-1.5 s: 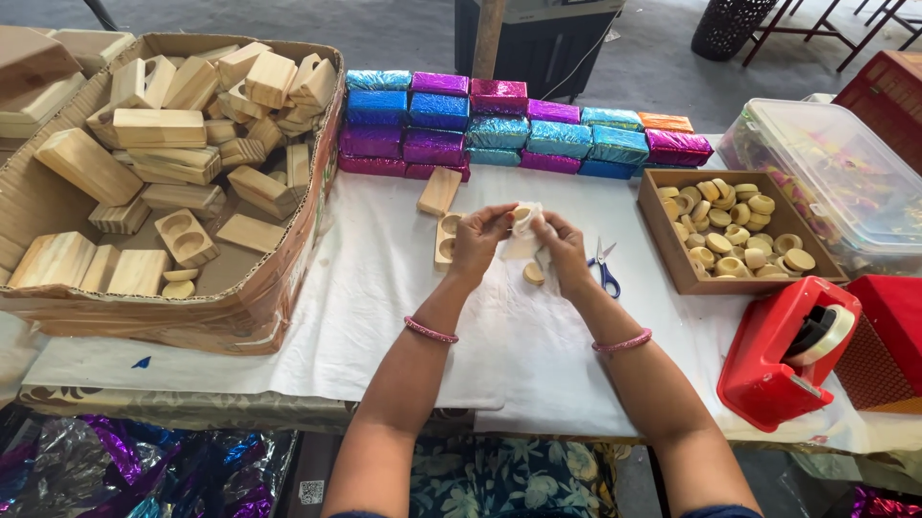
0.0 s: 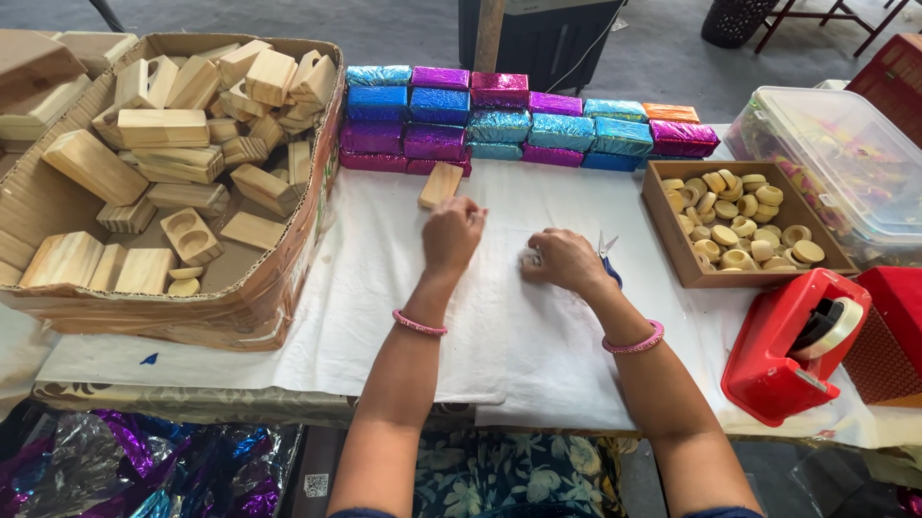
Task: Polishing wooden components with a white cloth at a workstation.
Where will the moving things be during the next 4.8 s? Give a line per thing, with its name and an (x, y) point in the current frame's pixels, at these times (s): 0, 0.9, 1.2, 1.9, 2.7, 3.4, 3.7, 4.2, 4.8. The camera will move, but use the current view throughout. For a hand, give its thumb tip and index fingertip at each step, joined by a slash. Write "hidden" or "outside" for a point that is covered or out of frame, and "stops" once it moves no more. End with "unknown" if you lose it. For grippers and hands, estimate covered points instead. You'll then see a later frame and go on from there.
white cloth: (530, 258) (515, 232) (523, 217) (546, 213) (531, 221) (525, 222) (522, 223) (517, 236) (510, 251)
wooden box with swivel lid: (439, 194) (439, 194) (439, 194) (439, 194) (439, 194) (439, 194) (439, 194) (452, 233) (470, 233)
small round wooden cup: hidden (450, 244) (450, 244) (450, 244) (450, 244) (450, 244) (450, 244) (465, 245) (487, 246)
small round wooden cup: hidden (514, 212) (517, 210) (526, 220) (516, 220) (478, 217) (462, 217) (461, 221) (485, 218)
left hand: (484, 210)/(476, 214) (499, 202)/(518, 195) (509, 207)/(526, 195) (521, 213)/(528, 211) (510, 206)/(520, 207) (510, 214)/(507, 205) (461, 226)/(458, 223) (477, 228)/(436, 220) (494, 226)/(466, 219)
right hand: (523, 268)/(530, 247) (516, 240)/(515, 229) (526, 230)/(526, 214) (541, 214)/(544, 205) (529, 233)/(518, 218) (528, 234)/(516, 223) (528, 237)/(518, 224) (503, 261)/(487, 245) (501, 266)/(500, 246)

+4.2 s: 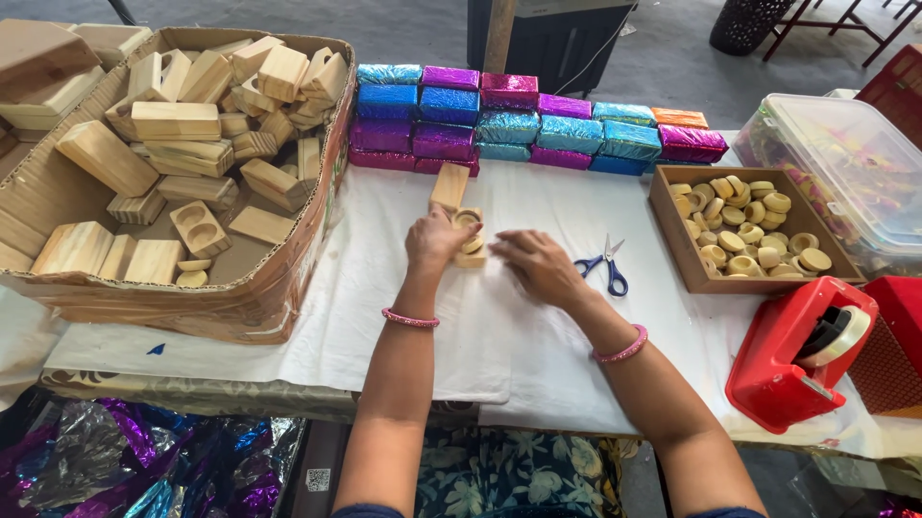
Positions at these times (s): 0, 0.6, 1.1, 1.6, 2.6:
white cloth: (523, 237) (516, 252) (561, 220) (561, 215) (542, 203)
wooden box with swivel lid: (467, 233) (491, 232) (494, 243) (494, 239) (519, 240)
small round wooden cup: (471, 245) (494, 247) (487, 256) (485, 252) hidden
small round wooden cup: (467, 220) (492, 217) (503, 230) (499, 224) hidden
left hand: (482, 228)/(442, 219) (499, 226)/(472, 219) (496, 219)/(505, 208) (487, 194)/(504, 208) (517, 209)/(522, 192)
right hand: (509, 262)/(493, 245) (507, 267)/(506, 246) (549, 221)/(554, 207) (548, 214)/(549, 205) (544, 214)/(561, 183)

